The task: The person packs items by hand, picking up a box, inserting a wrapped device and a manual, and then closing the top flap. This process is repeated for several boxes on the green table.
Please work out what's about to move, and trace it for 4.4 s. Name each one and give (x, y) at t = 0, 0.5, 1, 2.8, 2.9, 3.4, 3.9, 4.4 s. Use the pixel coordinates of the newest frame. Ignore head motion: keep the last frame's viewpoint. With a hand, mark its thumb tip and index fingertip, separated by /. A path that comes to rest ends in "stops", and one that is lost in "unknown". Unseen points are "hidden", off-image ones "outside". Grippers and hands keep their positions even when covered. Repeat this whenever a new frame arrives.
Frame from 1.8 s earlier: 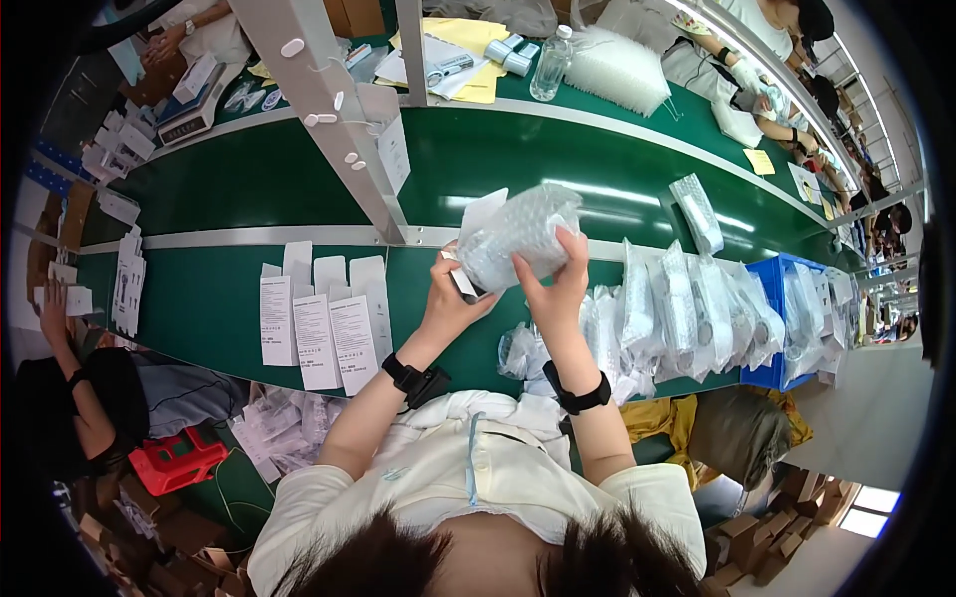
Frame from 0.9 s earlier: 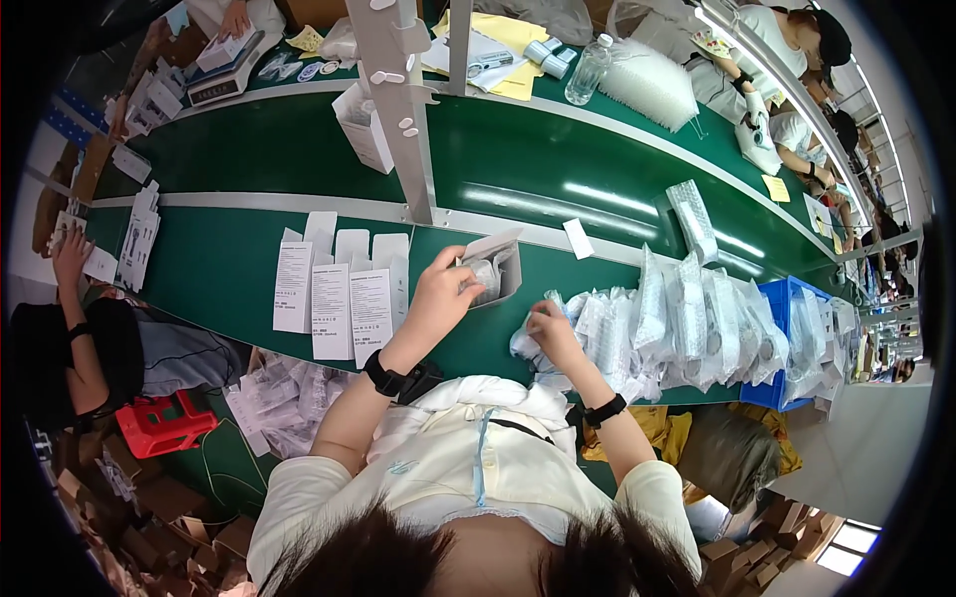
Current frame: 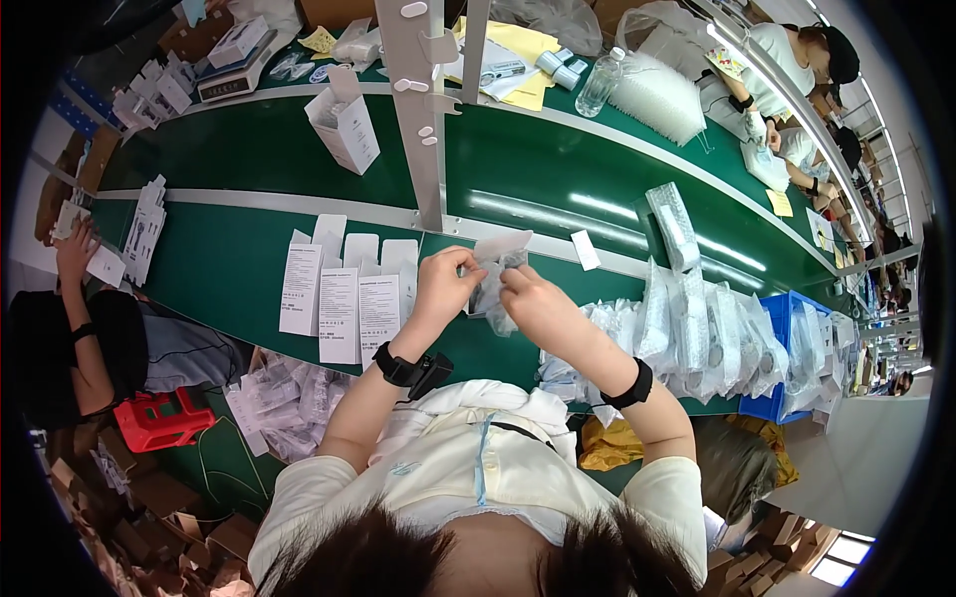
white carton box: (494, 278) (492, 278) (490, 281) (307, 120) stops
white carton box: (381, 310) (381, 310) (397, 310) (460, 268) (490, 273) (491, 269) (487, 272) (484, 266)
bubble-wrapped device: (672, 225) (672, 225) (672, 225) (508, 221) (519, 252) (492, 276) (485, 270) (478, 264)
small plastic bag with manual: hidden hidden hidden hidden hidden (566, 334) (523, 269) (572, 290)
left hand: (482, 275)/(470, 270) (475, 274)/(469, 269) (393, 309)/(388, 270) (489, 292)/(459, 253) (495, 309)/(476, 265) (481, 290)/(472, 264) (474, 267)/(467, 258) (468, 262)/(462, 256)
right hand: (514, 309)/(514, 301) (487, 331)/(495, 308) (493, 312)/(532, 249) (501, 262)/(512, 225) (508, 276)/(507, 246) (562, 325)/(562, 314) (560, 266)/(571, 259) (591, 283)/(594, 276)

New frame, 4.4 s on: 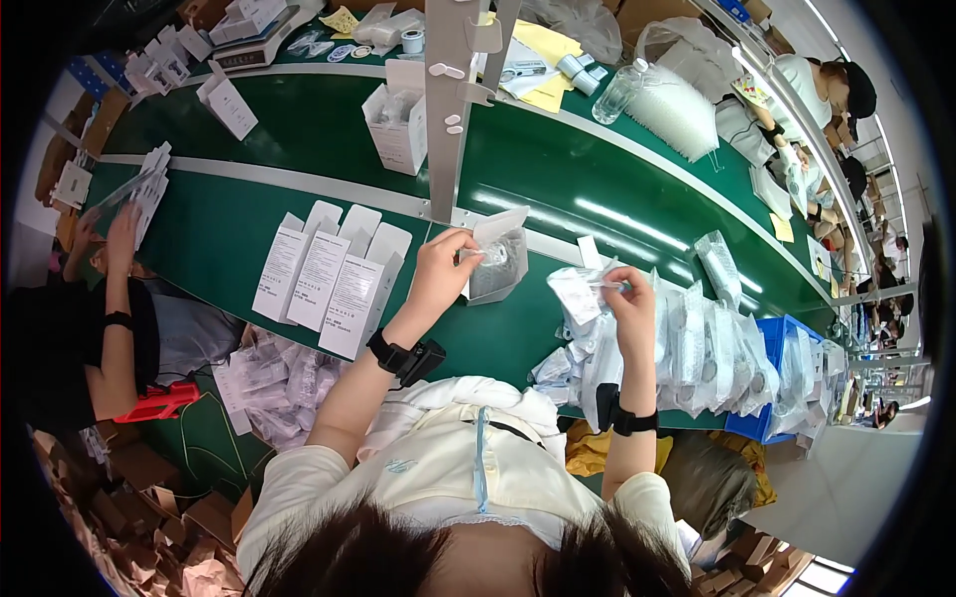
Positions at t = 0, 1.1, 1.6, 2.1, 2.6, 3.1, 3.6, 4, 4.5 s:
white carton box: (496, 261) (496, 261) (496, 255) (496, 240) (560, 142) (511, 137) stops
white carton box: (356, 300) (356, 300) (356, 300) (378, 292) (442, 309) (442, 309) (442, 309) (450, 305) (483, 290)
bubble-wrapped device: (494, 258) (494, 258) (497, 242) (499, 228) (565, 133) (527, 125) (527, 125) hidden hidden
bubble-wrapped device: (717, 267) (717, 267) (717, 267) (717, 267) (717, 267) (635, 220) (656, 213) (615, 269) (564, 259)
small plastic bag with manual: (580, 294) (565, 289) (496, 270) (490, 262) (547, 161) (520, 156) hidden hidden hidden
small plastic bag with manual: hidden (538, 302) (509, 319) stops
left hand: (478, 256)/(473, 249) (483, 256)/(477, 250) (480, 260)/(475, 248) (391, 326)/(396, 274) (542, 201)/(545, 162) (498, 225)/(488, 191) (431, 276)/(407, 239) (459, 277)/(435, 252) (502, 304)/(468, 269)
right hand: (598, 289)/(602, 282) (570, 289)/(581, 278) (495, 299)/(488, 276) (492, 288)/(524, 215) (535, 193)/(580, 149) (631, 248)/(640, 219) (657, 201)/(668, 182) (656, 260)/(642, 234) (564, 258)/(608, 250)

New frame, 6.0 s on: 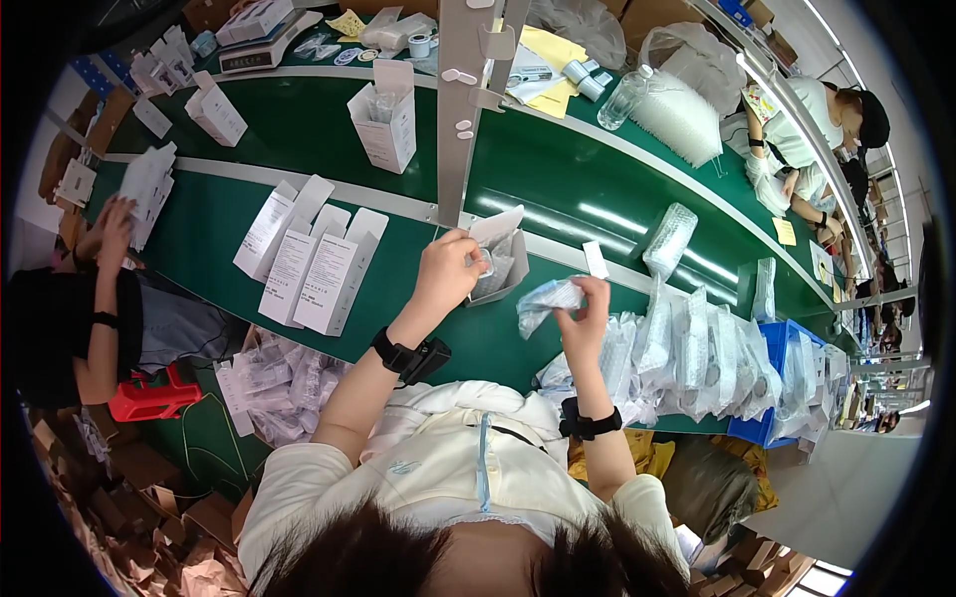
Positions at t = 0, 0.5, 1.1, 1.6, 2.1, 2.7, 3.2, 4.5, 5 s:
white carton box: (497, 264) (500, 261) (495, 265) (553, 178) (408, 115) stops
white carton box: (333, 282) (333, 282) (341, 282) (417, 316) (438, 317) (522, 260) (507, 291) (491, 284) (487, 281)
bubble-wrapped device: (669, 240) (669, 240) (669, 240) (669, 240) (613, 185) (641, 219) (561, 286) (495, 284) (492, 285)
small plastic bag with manual: (547, 301) (510, 284) (501, 285) (541, 198) hidden hidden hidden hidden hidden
small plastic bag with manual: hidden hidden hidden hidden hidden hidden hidden (554, 299) (498, 285)
left hand: (485, 266)/(474, 259) (480, 265)/(473, 259) (346, 269)/(335, 248) (419, 356)/(404, 296) (453, 323)/(449, 277) (528, 289)/(504, 242) (507, 321)/(481, 280) (476, 272)/(473, 267) (471, 268)/(470, 262)
right hand: (549, 310)/(563, 282) (487, 314)/(489, 288) (521, 313)/(545, 264) (517, 221)/(538, 189) (588, 211)/(621, 187) (635, 242)/(660, 237) (546, 288)/(545, 269) (556, 302)/(562, 289) (474, 341)/(487, 311)

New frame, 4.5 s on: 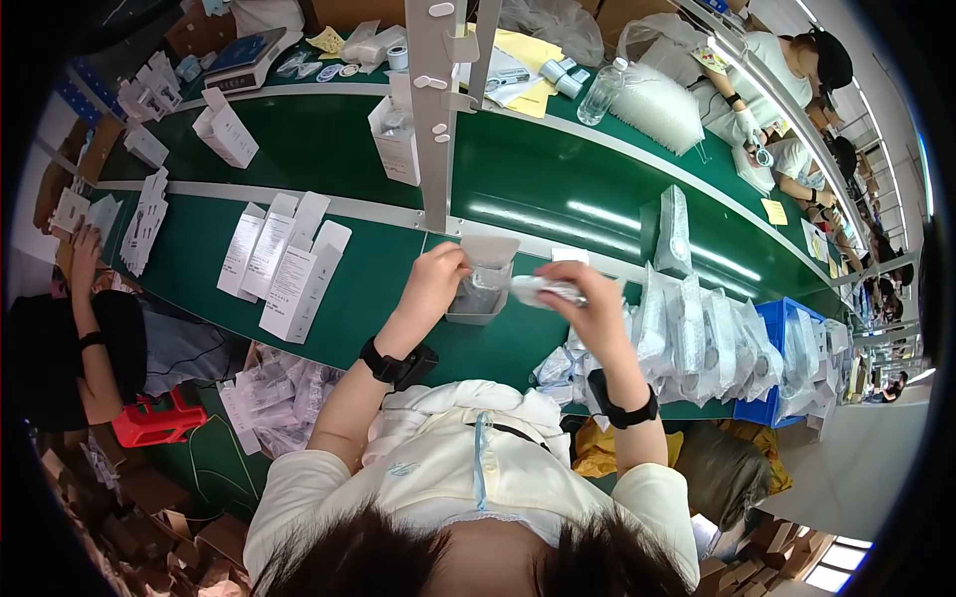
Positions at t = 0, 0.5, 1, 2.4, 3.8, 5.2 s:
white carton box: (481, 282) (480, 277) (394, 108) stops
white carton box: (296, 291) (296, 291) (301, 288) (459, 277) (486, 256) (478, 260)
bubble-wrapped device: (672, 230) (672, 230) (672, 230) (595, 201) (515, 246) hidden
small plastic bag with manual: (544, 291) (489, 283) (487, 301) stops
left hand: (466, 271)/(463, 267) (460, 268)/(460, 263) (323, 299)/(309, 259) (454, 312)/(452, 252) (505, 290)/(466, 261) (462, 257)/(457, 253)
right hand: (546, 294)/(550, 280) (469, 339)/(480, 310) (520, 297)/(550, 271) (587, 193)/(621, 164) (511, 266)/(524, 242) (472, 296)/(473, 280)

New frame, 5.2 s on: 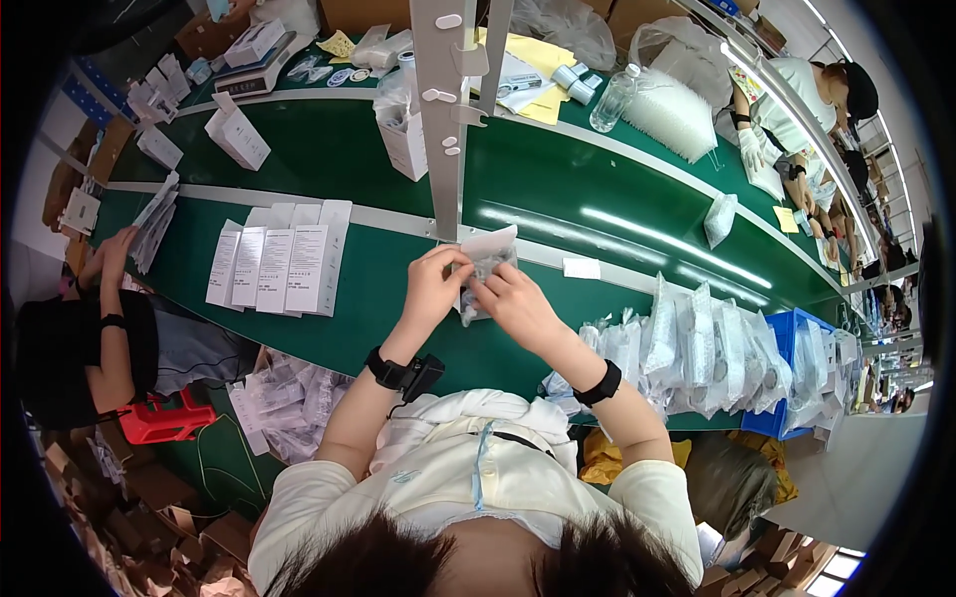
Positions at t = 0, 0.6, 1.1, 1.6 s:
white carton box: (485, 273) (486, 249) (549, 166) (549, 166)
white carton box: (309, 266) (347, 302) (402, 341) (459, 322)
bubble-wrapped device: hidden (490, 246) (554, 162) (554, 162)
bubble-wrapped device: (720, 219) (720, 219) (720, 219) (692, 193)
small plastic bag with manual: (480, 293) (490, 270) (548, 170) (548, 170)
left hand: (470, 269)/(464, 265) (350, 333)/(327, 287) (408, 331)/(388, 290) (455, 350)/(457, 294)
right hand: (480, 308)/(481, 291) (479, 289)/(506, 226) (544, 218)/(580, 177) (666, 216)/(679, 204)

